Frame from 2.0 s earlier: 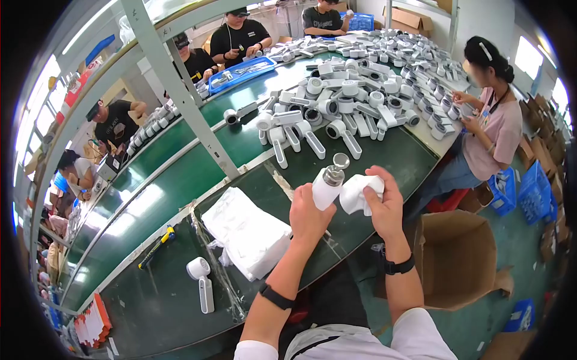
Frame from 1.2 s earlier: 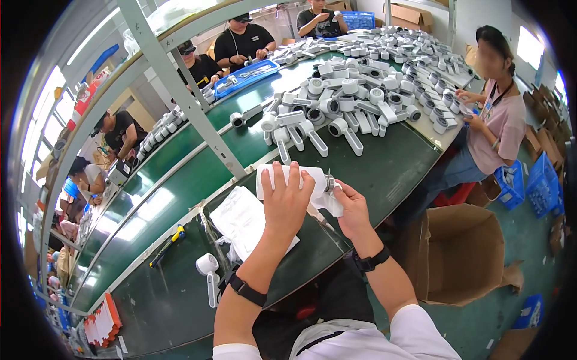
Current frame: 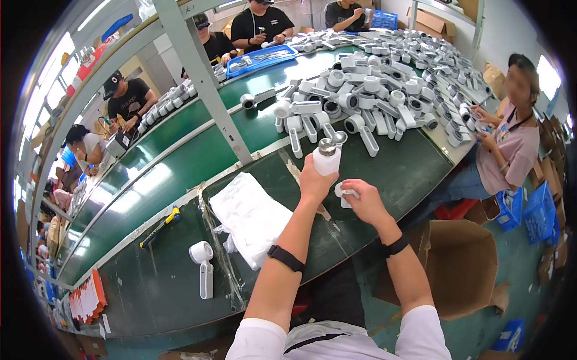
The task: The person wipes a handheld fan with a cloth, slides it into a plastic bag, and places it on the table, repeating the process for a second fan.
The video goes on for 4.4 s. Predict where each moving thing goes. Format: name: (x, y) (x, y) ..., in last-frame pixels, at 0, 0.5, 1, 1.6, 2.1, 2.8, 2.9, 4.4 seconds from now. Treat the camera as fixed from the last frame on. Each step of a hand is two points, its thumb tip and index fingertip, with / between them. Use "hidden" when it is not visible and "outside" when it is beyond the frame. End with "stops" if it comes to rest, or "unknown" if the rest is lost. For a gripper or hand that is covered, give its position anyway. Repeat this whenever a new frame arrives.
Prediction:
small white wiping cloth: (346, 193) (344, 220) (316, 248) (246, 273) (240, 265) (340, 201) (339, 203) (334, 211)
white handheld fan: (205, 265) (205, 265) (197, 260) (243, 255) (247, 254) (232, 266) stops
left hand: (334, 173)/(316, 156) (212, 249)/(191, 232) (214, 271)/(202, 264) (229, 256)/(261, 248) (233, 253)/(261, 246) (219, 273)/(239, 260) (223, 274)/(241, 260) (228, 282)/(250, 258)
right hand: (346, 194)/(344, 184) (349, 208)/(345, 205) (330, 223)/(330, 212) (268, 266)/(259, 257) (267, 269)/(252, 268) (348, 202)/(346, 189) (348, 201)/(346, 187) (280, 264)/(279, 238)

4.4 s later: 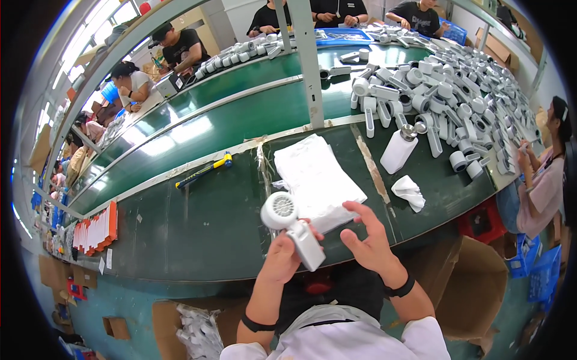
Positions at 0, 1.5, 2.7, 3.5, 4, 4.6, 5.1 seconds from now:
small white wiping cloth: (408, 193) (323, 235) (317, 215) (333, 224) (330, 225) (334, 216) (315, 237)
white handheld fan: (295, 227) (313, 227) (321, 239) (318, 241) (316, 238) (321, 244) (321, 233)
left hand: (286, 239)/(308, 220) (301, 238)/(320, 223) (303, 237)/(330, 237) (298, 246)/(330, 243) (308, 249)/(326, 238) (309, 254)/(327, 240) (311, 252)/(329, 238)
right hand: (343, 233)/(347, 206) (337, 237)/(333, 229) (336, 221)/(333, 212) (337, 232)/(339, 221) (326, 225)/(327, 217) (327, 223)/(326, 216) (325, 245)/(325, 243)

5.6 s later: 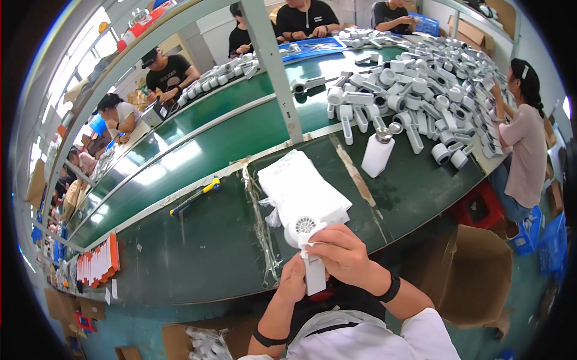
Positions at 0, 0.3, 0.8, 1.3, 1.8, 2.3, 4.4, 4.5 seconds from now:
small white wiping cloth: (307, 247) (377, 178) (381, 136) (407, 189) (416, 180) stops
white handheld fan: (309, 249) (281, 261) (282, 262) (281, 267) (281, 271) (294, 251) (371, 234) (371, 234)
left hand: (293, 260)/(320, 251) (266, 267)/(294, 254) (266, 269)/(295, 256) unknown
right hand: (321, 247)/(316, 246) (383, 180)/(383, 174) (386, 135)/(383, 130) (416, 185)/(418, 175) (404, 188)/(403, 173) (342, 252)/(338, 225) (364, 253)/(366, 235) (365, 253)/(367, 235)

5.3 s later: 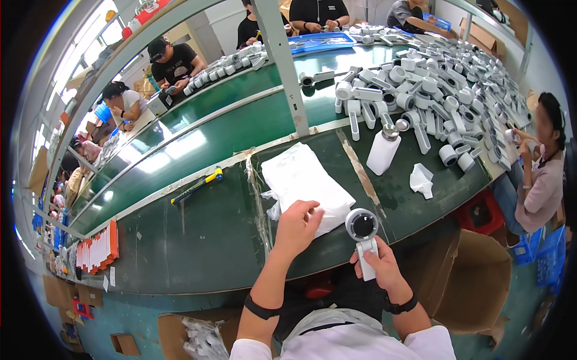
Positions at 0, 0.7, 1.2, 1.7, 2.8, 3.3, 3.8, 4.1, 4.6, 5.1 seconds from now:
white handheld fan: (365, 242) (356, 211) (367, 202) (350, 250) (342, 214) (297, 230) (227, 227) (201, 239) stops
clear plastic bag: (308, 190) (306, 194) (310, 198) (312, 195) (342, 212) (295, 232) (230, 229) (203, 238) stops
left hand: (318, 212)/(317, 206) (325, 224)/(326, 222) (311, 215)/(314, 214) (324, 220)/(326, 218) (346, 257)/(348, 251) (291, 231)/(305, 225) (235, 246)/(229, 241) (205, 252)/(192, 249) (233, 255)/(223, 245) (241, 259)/(236, 253)
right hand: (363, 252)/(359, 241) (333, 238)/(348, 218) (350, 219)/(357, 210) (357, 264)/(356, 220) (343, 222)/(357, 198) (316, 234)/(311, 219) (323, 257)/(321, 252) (347, 254)/(345, 247) (458, 174)/(463, 164) (455, 159)/(450, 148)

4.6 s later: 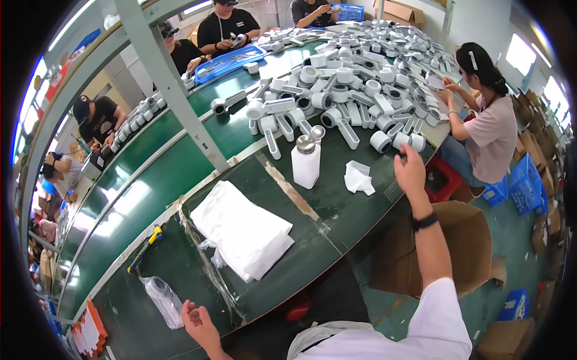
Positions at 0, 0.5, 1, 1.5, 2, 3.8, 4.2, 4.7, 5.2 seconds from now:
small white wiping cloth: (359, 178) (359, 178) (359, 178) (355, 173) (262, 267) (260, 292) (255, 322) (322, 213) (330, 210)
white handheld fan: (389, 136) (382, 138) (312, 240) (244, 288) (264, 276) (228, 289) (209, 296) (235, 292) (280, 274)
left hand: (198, 309)/(186, 302) (209, 309)/(202, 305) (277, 301)/(257, 282) (251, 306)/(260, 287) (276, 283)/(267, 272) (240, 295)/(240, 278) (222, 308)/(221, 289) (259, 299)/(244, 276) (299, 286)/(280, 263)
right hand: (395, 158)/(398, 146) (389, 142)/(381, 132) (312, 251)/(317, 236) (350, 186)/(356, 165) (283, 272)/(273, 267) (277, 293)/(269, 292) (273, 317)/(265, 317) (333, 207)/(330, 201) (295, 301)/(286, 264)

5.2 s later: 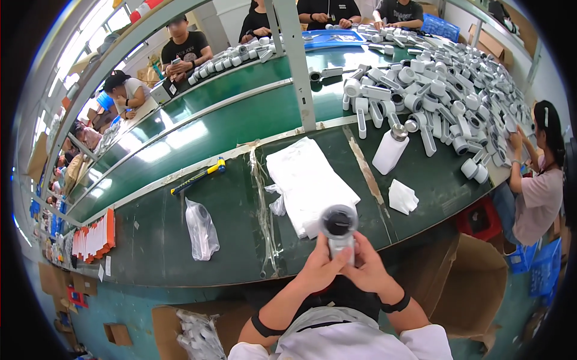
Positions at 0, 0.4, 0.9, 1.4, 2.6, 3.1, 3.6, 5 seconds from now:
white handheld fan: (340, 238) (388, 222) (375, 231) (364, 238) (341, 241) (338, 232) (335, 231) (181, 236)
clear plastic bag: hidden (311, 182) (311, 183) (312, 185) (312, 192) (327, 219) (336, 235) (182, 235)
left hand: (351, 255)/(339, 230) (326, 225)/(324, 215) (321, 212)/(319, 209) (325, 214)/(322, 211) (319, 222)/(321, 220) (337, 245)/(343, 235) (321, 251)/(311, 237) (183, 248)/(170, 247)
right hand: (339, 270)/(345, 232) (378, 247)/(383, 225) (370, 251)/(373, 233) (362, 259)/(363, 239) (346, 255)/(344, 229) (342, 246)/(350, 222) (342, 235)/(335, 226) (364, 239)/(365, 229)

